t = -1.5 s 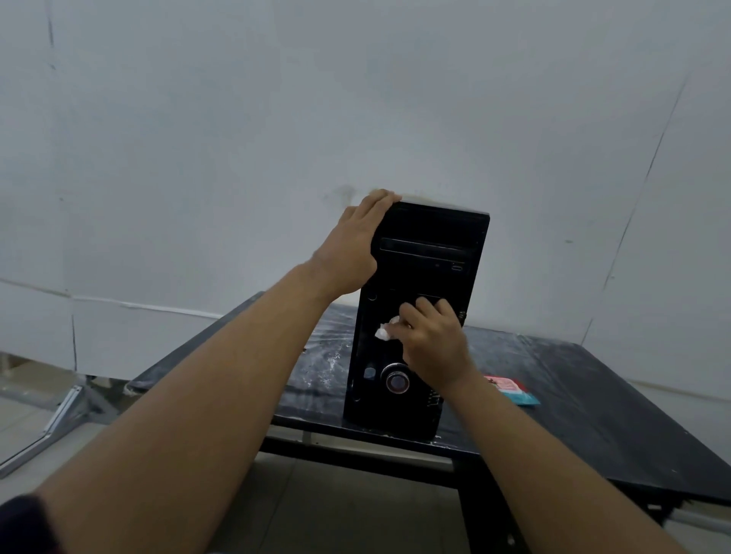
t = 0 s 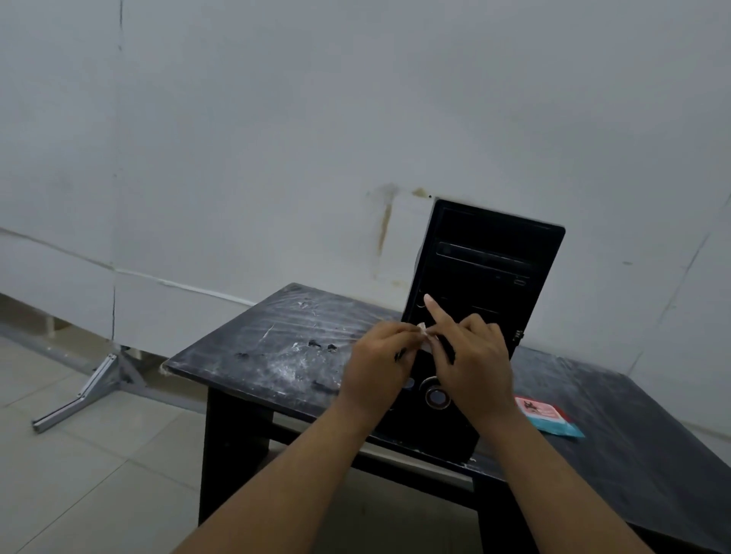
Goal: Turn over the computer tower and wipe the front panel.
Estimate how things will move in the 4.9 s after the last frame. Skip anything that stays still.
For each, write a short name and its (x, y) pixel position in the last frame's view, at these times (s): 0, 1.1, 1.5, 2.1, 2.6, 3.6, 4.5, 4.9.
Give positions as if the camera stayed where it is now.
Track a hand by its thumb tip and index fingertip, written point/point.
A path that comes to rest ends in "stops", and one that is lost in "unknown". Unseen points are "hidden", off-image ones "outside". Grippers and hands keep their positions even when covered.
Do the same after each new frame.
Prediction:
crumpled white wipe: (423, 329) (405, 349) (409, 329) (400, 339) (399, 351) (406, 330) (406, 339) (401, 363)
left hand: (415, 341)/(417, 330) (402, 349)/(398, 346) (402, 332)/(402, 334) (396, 348)/(395, 341) (390, 360)/(391, 351) (398, 332)/(399, 326) (404, 348)/(398, 349) (401, 368)/(397, 364)
right hand: (434, 333)/(439, 295) (446, 294)/(526, 254) (445, 295)/(523, 256) (446, 297)/(524, 258) (446, 296)/(523, 259) (447, 296)/(520, 261) stops

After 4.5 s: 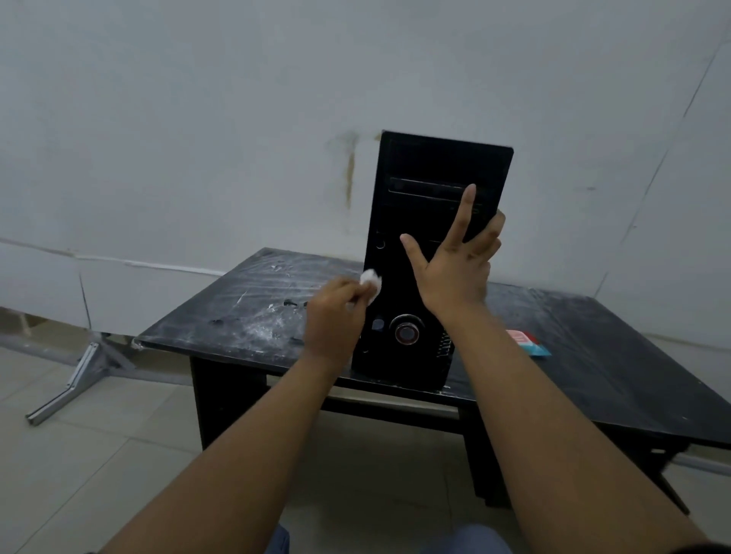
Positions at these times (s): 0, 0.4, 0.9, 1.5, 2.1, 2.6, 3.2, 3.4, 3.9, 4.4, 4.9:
crumpled white wipe: (370, 282) (368, 307) (387, 316) (374, 336) (357, 353) (360, 341) (360, 345) (359, 349) (360, 343) (359, 343) (351, 356)
left hand: (369, 291)/(364, 293) (368, 311)/(365, 307) (377, 323)/(383, 320) (369, 342)/(374, 341) (343, 361)/(352, 358) (359, 353)/(363, 349) (360, 351)/(361, 350) (367, 351)/(356, 353) (358, 345)/(357, 341) (355, 350)/(359, 349) (343, 361)/(355, 363)

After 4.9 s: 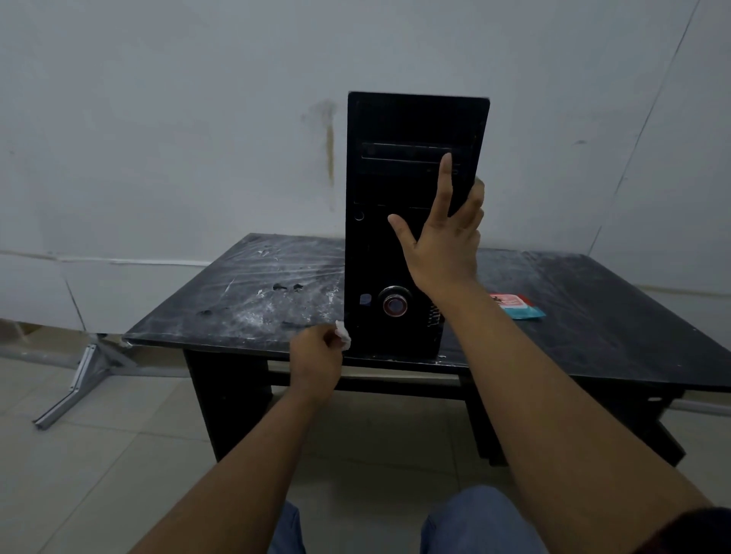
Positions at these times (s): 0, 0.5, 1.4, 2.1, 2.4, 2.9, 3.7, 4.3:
crumpled white wipe: (343, 335) (368, 333) (356, 340) (418, 238) (394, 283) (433, 204) (426, 297) (425, 354)
left hand: (336, 340)/(348, 341) (365, 344)/(352, 330) (345, 345)/(336, 318) (348, 349)/(343, 324) (346, 353)/(343, 325) (346, 353)/(344, 327) (355, 323)/(344, 306) (353, 322)/(347, 318)
right hand: (395, 213)/(449, 163) (374, 357)/(373, 342) (372, 335)/(372, 340) (441, 237)/(439, 244) (419, 275)/(412, 276) (457, 206)/(452, 205) (451, 299)/(446, 302) (445, 357)/(442, 355)

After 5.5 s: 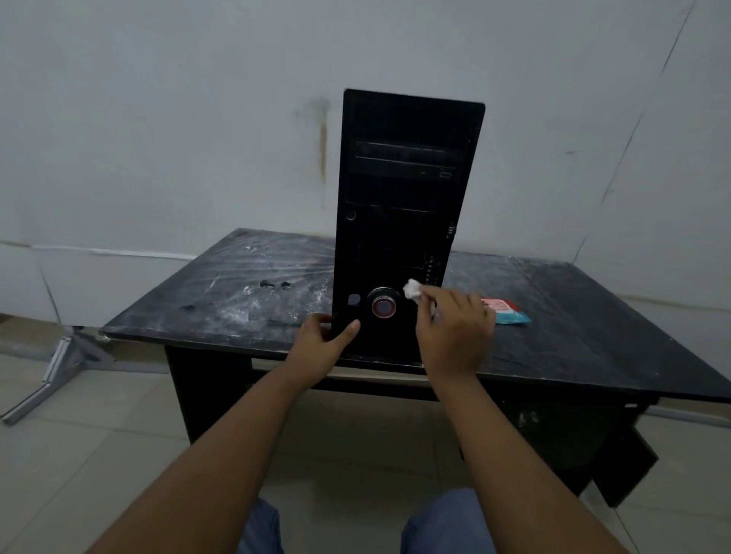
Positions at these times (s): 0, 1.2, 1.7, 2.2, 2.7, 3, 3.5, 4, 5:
crumpled white wipe: (412, 289) (412, 310) (368, 298) (406, 299) (390, 302) (396, 305) (373, 302) (392, 317) (355, 311)
left hand: (357, 322)/(335, 318) (359, 329)/(336, 318) (360, 333)/(336, 319) (362, 339)/(337, 320) (362, 344)/(337, 320) stops
right hand: (428, 297)/(431, 294) (426, 314)/(422, 304) (374, 298)/(368, 301) (413, 307)/(413, 293) (400, 309)/(397, 297) (403, 307)/(400, 299) (387, 302)/(382, 295) (398, 315)/(395, 306) (360, 306)/(356, 303)

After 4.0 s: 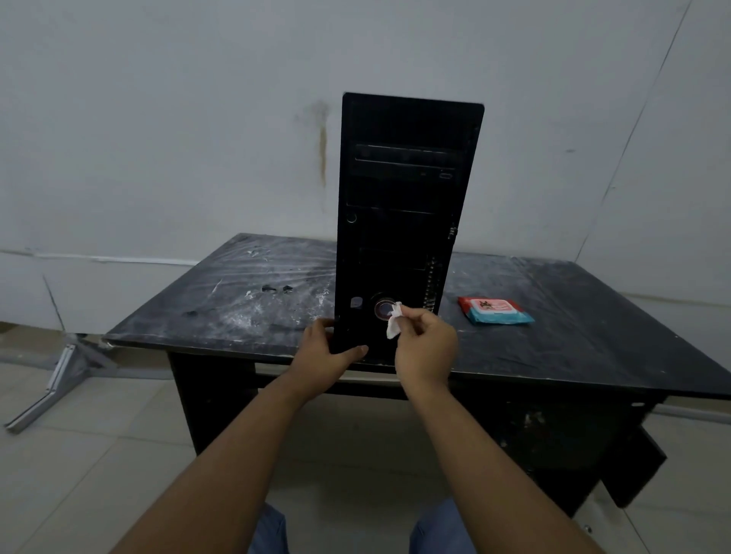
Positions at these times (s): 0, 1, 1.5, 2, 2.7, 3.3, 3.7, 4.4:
crumpled white wipe: (395, 319) (358, 314) (400, 321) (387, 326) (365, 307) (377, 293) (365, 308) (391, 298)
left hand: (367, 348)/(337, 323) (367, 349)/(338, 325) (365, 337)/(339, 323) (329, 301)/(336, 311) (334, 317)/(326, 309) (363, 299)/(366, 289) (368, 318)/(365, 308) (379, 307)/(383, 297)
right hand: (401, 317)/(398, 308) (362, 308)/(358, 305) (409, 314)/(406, 315) (398, 319)/(396, 321) (371, 302)/(359, 290) (402, 322)/(446, 281) (388, 353)/(439, 300) (385, 355)/(440, 299)

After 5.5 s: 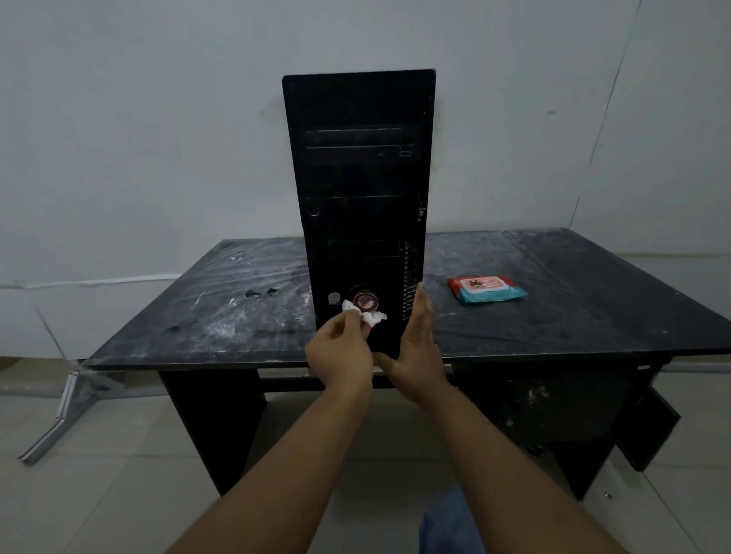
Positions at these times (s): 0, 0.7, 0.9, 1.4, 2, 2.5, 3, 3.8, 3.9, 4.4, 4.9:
black computer tower: (362, 217) (362, 217) (362, 217) (362, 217) (362, 217) (362, 217) (362, 217) (363, 218) (358, 220) (314, 213) (314, 210)
crumpled white wipe: (363, 314) (369, 294) (366, 289) (376, 324) (388, 296) (404, 306) (413, 301) (432, 253) (428, 252) (337, 254) (362, 242)
left hand: (352, 312)/(359, 311) (358, 296)/(368, 261) (325, 299)/(325, 258) (338, 327)/(314, 274) (342, 336)/(315, 280) (343, 345)/(314, 287) (346, 344)/(317, 288) (394, 295)/(334, 256) (388, 302)/(328, 256) (257, 272)/(243, 246) (313, 286)/(244, 248)
right hand: (366, 349)/(421, 287) (371, 302)/(377, 279) (381, 293)/(381, 286) (385, 320)/(384, 308) (397, 307)/(395, 293) (408, 320)/(404, 305) (421, 313)/(420, 295) (438, 248)/(432, 261) (432, 247)/(427, 260) (341, 246)/(341, 261) (368, 235)/(362, 249)

